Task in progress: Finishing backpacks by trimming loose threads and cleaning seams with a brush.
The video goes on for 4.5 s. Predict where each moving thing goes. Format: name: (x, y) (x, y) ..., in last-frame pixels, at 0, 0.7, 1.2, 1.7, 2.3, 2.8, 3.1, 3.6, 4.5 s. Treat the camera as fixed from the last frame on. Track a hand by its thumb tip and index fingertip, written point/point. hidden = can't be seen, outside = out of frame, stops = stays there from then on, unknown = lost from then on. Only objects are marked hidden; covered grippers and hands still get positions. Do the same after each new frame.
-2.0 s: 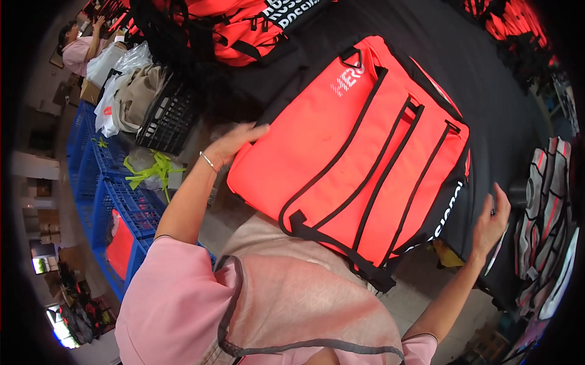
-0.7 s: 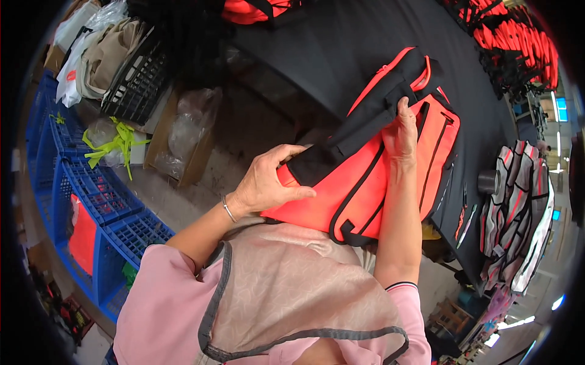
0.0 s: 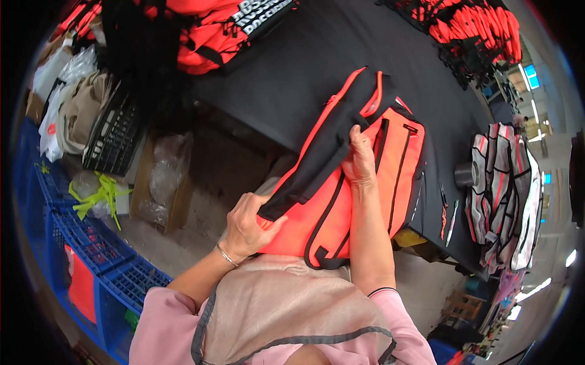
neon red backpack with black straps: (340, 178) (345, 166) (339, 172) (341, 164) (354, 155) (353, 146) (348, 144) (361, 149) (330, 160)
left hand: (283, 219)/(269, 200) (377, 124)/(384, 101) (348, 163)/(352, 131) (343, 150)/(354, 130) (329, 100)/(330, 97) (318, 95)/(339, 101) (321, 100)/(330, 100) (320, 97)/(329, 98) (247, 189)/(234, 161)
right hand: (361, 128)/(344, 132) (364, 157)/(394, 143) (365, 178)/(386, 159) (398, 124)/(404, 109) (403, 112)/(397, 103) (402, 111)/(397, 105) (401, 114)/(397, 110) (400, 114)/(395, 107) (398, 197)/(406, 191)

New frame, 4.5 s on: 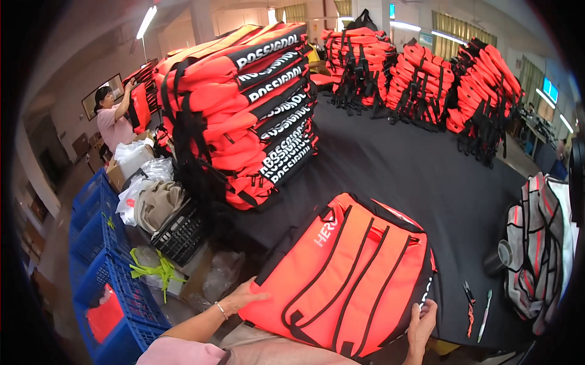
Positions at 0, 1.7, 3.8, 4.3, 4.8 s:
neon red backpack with black straps: (343, 278) (215, 52) hidden hidden hidden
inside-out backpack with pale pink lining: (564, 237) (564, 237) hidden (567, 155) (411, 161)
left hand: (270, 294)/(266, 274) (163, 57)/(154, 63) (189, 246)/(192, 243) (257, 240)/(266, 237) (319, 224)/(319, 208)
right hand: (416, 306)/(428, 300) (281, 21)/(280, 24) unknown

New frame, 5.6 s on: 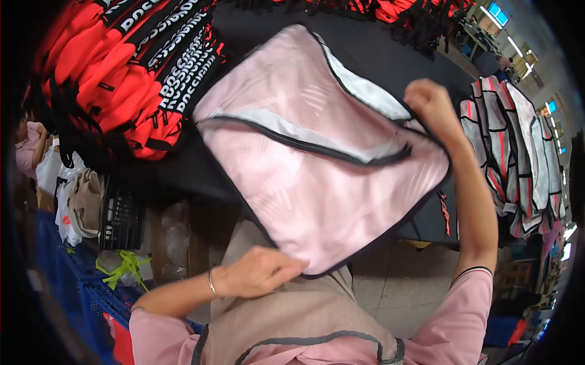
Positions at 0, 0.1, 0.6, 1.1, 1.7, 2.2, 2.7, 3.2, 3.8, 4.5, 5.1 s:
inside-out backpack with pale pink lining: (320, 155) (306, 146) (238, 180) (252, 191) (186, 224) (161, 233) (247, 198) (205, 273) (265, 235) (324, 184) (313, 208)
left hand: (291, 263)/(294, 250) (268, 193)/(268, 174) (201, 155)/(178, 146) (233, 210)/(242, 211) (266, 201)/(277, 183) (273, 171)/(280, 165) (270, 196)/(264, 175) (252, 148)/(246, 124) (227, 184)/(224, 175) (174, 171)/(188, 167) (239, 181)/(233, 173)
right hand: (412, 99)/(411, 96) (420, 75)/(418, 66) (351, 165)/(349, 145) (295, 198)/(287, 174) (271, 176)/(279, 170) (268, 159)/(279, 154) (349, 206)/(350, 195) (253, 203)/(292, 199) (272, 225)/(292, 232) (436, 160)/(434, 155) (439, 197)/(443, 194)

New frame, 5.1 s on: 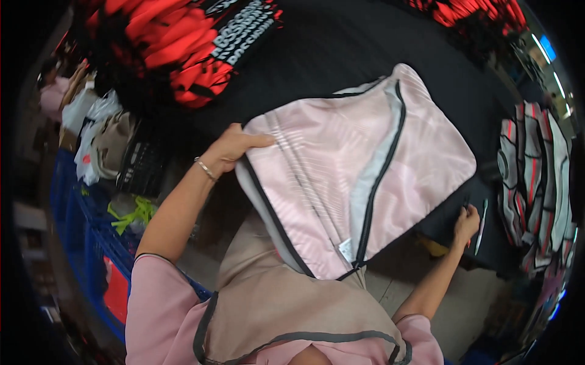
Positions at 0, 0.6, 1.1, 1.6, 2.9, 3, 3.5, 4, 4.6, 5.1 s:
inside-out backpack with pale pink lining: (356, 172) (349, 175) (341, 176) (339, 174) (337, 171) (338, 172) (343, 176) (352, 175) stops
black thread snips with orange cord: (466, 204) (293, 170) (270, 172) (272, 172) (272, 159) (277, 169) (307, 152) (333, 202) (326, 200) (325, 197)
left hand: (271, 142)/(265, 134) (289, 177)/(297, 149) (291, 179)/(298, 157) (291, 178)/(296, 159) (287, 178)/(297, 157) (287, 178)/(298, 157) (289, 214)/(299, 202) (309, 203)/(323, 198) (308, 202)/(329, 202) (309, 203)/(327, 201)
right hand: (463, 204)/(467, 202) (330, 176)/(335, 164) (323, 180)/(325, 167) (321, 184)/(324, 170) (327, 170)/(338, 158) (322, 183)/(331, 169) (331, 163)/(339, 157) (344, 210)/(357, 198) (343, 211)/(353, 202) (343, 210)/(352, 200)

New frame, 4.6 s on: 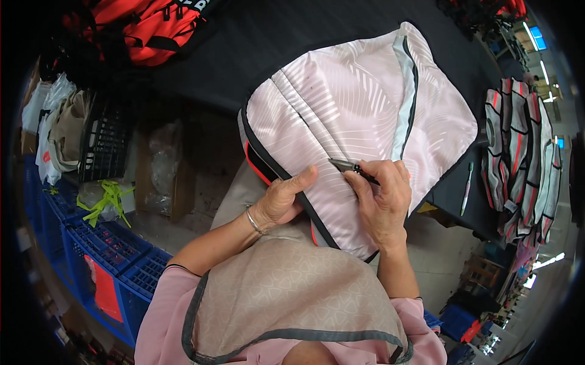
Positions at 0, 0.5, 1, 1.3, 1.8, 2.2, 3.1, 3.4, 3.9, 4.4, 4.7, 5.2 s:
inside-out backpack with pale pink lining: (356, 135) (355, 133) (359, 133) (359, 133) (359, 123) (358, 126) (364, 127) (362, 128) (361, 127) (349, 112) (346, 114) (351, 117)
black thread snips with orange cord: (351, 168) (351, 165) (356, 168) (357, 166) (346, 106) (382, 155) (366, 184) (366, 183) (369, 182) (379, 144) (373, 168) (373, 194)
left hand: (311, 165)/(330, 164) (311, 166)/(328, 162) (313, 167)/(332, 163) (312, 169)/(328, 160) (308, 167)/(308, 151) (330, 188)/(332, 173) (338, 190)/(339, 175) (340, 190)/(341, 174) (341, 189)/(343, 171) (312, 150)/(310, 131) (326, 179)/(324, 166) (340, 180)/(344, 173)
right hand: (352, 176)/(365, 166) (352, 175)/(364, 164) (352, 175)/(369, 168) (352, 175)/(367, 166) (337, 111)/(348, 106) (372, 161)/(382, 154) (362, 192)/(378, 186) (363, 191)/(378, 186) (365, 187)/(378, 185) (377, 155)/(384, 143) (368, 172)/(376, 162) (367, 201)/(384, 197)

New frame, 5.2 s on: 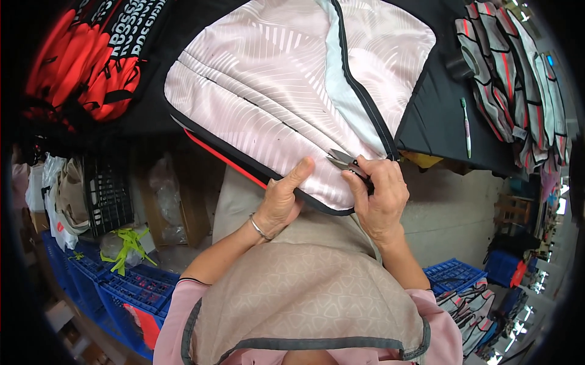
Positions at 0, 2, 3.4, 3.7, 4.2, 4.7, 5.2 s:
inside-out backpack with pale pink lining: (300, 93) (298, 95) (301, 79) (293, 84) (296, 77) (304, 78) (288, 79)
black thread snips with orange cord: (349, 164) (343, 162) (350, 58) (352, 59) (357, 48) (438, 66) (427, 76)
pink, white and green toothbrush: (467, 128) (467, 128) (467, 128) (467, 128) (467, 128) (467, 128) (472, 110)
left hand: (308, 160)/(317, 151) (293, 159)/(296, 150) (185, 86)/(175, 63) (302, 193)/(310, 170) (313, 229)/(334, 208) (190, 79)/(173, 55) (179, 103)/(160, 100)
right hand: (346, 173)/(361, 163) (347, 166)/(355, 159) (345, 57)/(352, 54) (346, 56)/(351, 56) (356, 52)/(352, 57) (434, 64)/(431, 68) (466, 125)/(469, 126)

